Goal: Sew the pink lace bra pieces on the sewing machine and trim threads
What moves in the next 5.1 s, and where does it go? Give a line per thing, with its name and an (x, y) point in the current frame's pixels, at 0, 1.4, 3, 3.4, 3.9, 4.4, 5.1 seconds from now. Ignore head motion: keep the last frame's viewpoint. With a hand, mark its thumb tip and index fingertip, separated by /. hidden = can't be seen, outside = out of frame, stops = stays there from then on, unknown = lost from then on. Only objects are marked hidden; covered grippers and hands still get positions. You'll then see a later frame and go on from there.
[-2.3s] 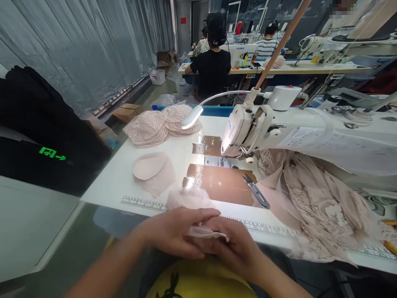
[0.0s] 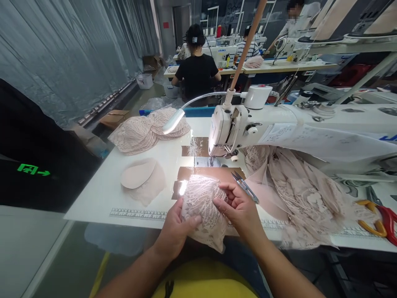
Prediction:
pink lace bra cup: (204, 211) (205, 222) (162, 162) (193, 167) (195, 171) (196, 167) (196, 166)
left hand: (203, 216)/(201, 194) (189, 236)/(190, 200) (156, 150)/(157, 154) (207, 181)/(209, 185) (210, 171)/(215, 174) (208, 168)/(214, 168) (204, 168)/(209, 160)
right hand: (215, 200)/(220, 186) (208, 222)/(218, 222) (224, 176)/(224, 178) (222, 173)/(217, 177) (221, 179)/(214, 180) (224, 174)/(213, 169) (226, 177)/(212, 169)

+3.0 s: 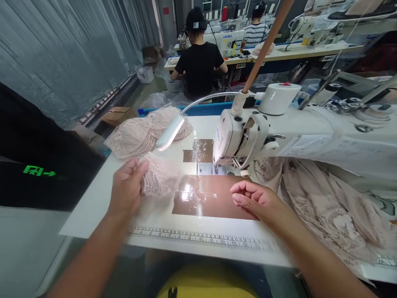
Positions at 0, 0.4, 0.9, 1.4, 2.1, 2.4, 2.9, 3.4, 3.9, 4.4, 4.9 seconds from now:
pink lace bra cup: (159, 176) (196, 176) (197, 182) (198, 175) (199, 174) (192, 171) (204, 211) (204, 207) (200, 194) (196, 186) (197, 185)
left hand: (151, 163)/(153, 167) (211, 192)/(213, 195) (215, 185)/(221, 187) (212, 177)/(219, 177) (208, 176)/(213, 167) (196, 178)/(206, 174) (211, 194)/(216, 191) (213, 187)/(217, 177) (203, 184)/(214, 178) (207, 187)/(202, 192) (207, 194)/(211, 193)
right hand: (232, 195)/(232, 195) (229, 187)/(223, 189) (227, 191)/(219, 190) (230, 185)/(218, 177) (232, 187)/(217, 177) (230, 185)/(218, 179) (229, 187)/(217, 182) (230, 186)/(218, 181) (228, 185)/(218, 183) (227, 197)/(217, 196) (227, 204)/(217, 202)

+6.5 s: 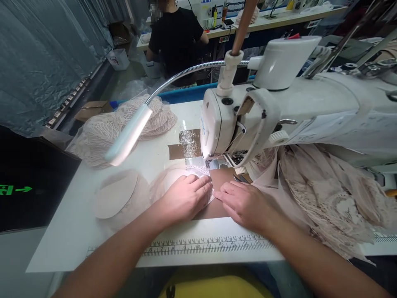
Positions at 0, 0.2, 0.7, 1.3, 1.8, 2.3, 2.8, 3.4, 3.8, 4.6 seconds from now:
pink lace bra cup: (184, 186) (186, 186) (187, 183) (183, 172) (180, 162) (182, 168) (188, 192) (189, 187) (187, 183) (181, 184)
left hand: (209, 196)/(212, 187) (206, 193)/(209, 186) (202, 190)/(209, 177) (197, 184)/(209, 176) (194, 172)/(205, 166) (192, 173)/(196, 168) (200, 184)/(206, 179) (200, 182)/(209, 171) (197, 181)/(207, 170) (199, 177)/(191, 160)
right hand: (225, 196)/(216, 198) (224, 197)/(217, 199) (224, 193)/(215, 193) (222, 183)/(210, 178) (222, 180)/(209, 173) (224, 179)/(210, 172) (223, 179)/(211, 174) (221, 179)/(210, 174) (219, 178)/(210, 173) (215, 183)/(208, 178)

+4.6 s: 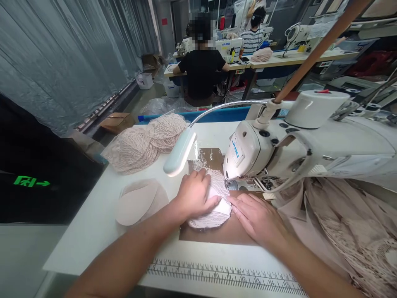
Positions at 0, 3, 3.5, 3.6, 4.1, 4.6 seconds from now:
pink lace bra cup: (208, 201) hidden (181, 196) stops
right hand: (237, 205)/(228, 199) (224, 212)/(219, 208) (226, 214)/(219, 208) (227, 216)/(220, 211) (248, 250)/(243, 247) outside

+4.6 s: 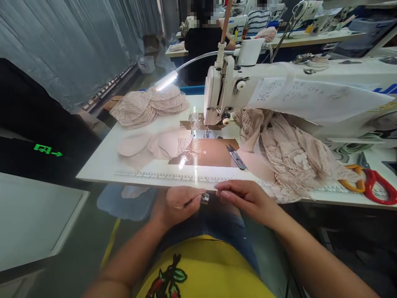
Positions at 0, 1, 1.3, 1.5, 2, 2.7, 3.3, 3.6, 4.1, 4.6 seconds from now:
small metal bobbin case: (205, 198) (205, 200) (205, 200) (205, 198) (205, 196) (208, 208) (203, 204) stops
left hand: (198, 199)/(208, 192) (203, 203)/(206, 194) (204, 204)/(206, 195) (204, 201)/(207, 193) (204, 204)/(204, 187) (209, 215)/(209, 205) (205, 210)/(204, 202) (202, 203)/(204, 200) (199, 206)/(203, 202) (202, 208)/(203, 202)
right hand: (223, 193)/(214, 190) (209, 204)/(205, 196) (209, 203)/(205, 197) (209, 203)/(207, 197) (212, 202)/(209, 192) (213, 196)/(214, 203) (208, 200)/(210, 207) (209, 197)/(212, 205) (208, 195)/(211, 204) (211, 194)/(214, 204)

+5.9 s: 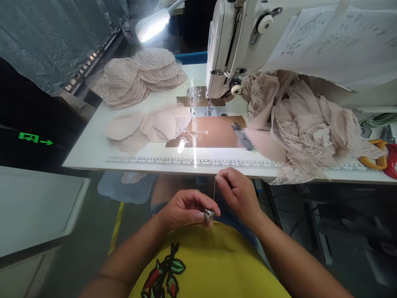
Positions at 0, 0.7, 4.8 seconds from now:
small metal bobbin case: (208, 214) (202, 194) hidden
left hand: (202, 215)/(209, 207) (203, 199)/(203, 191) unknown
right hand: (218, 177)/(219, 184) (220, 193)/(217, 183) unknown

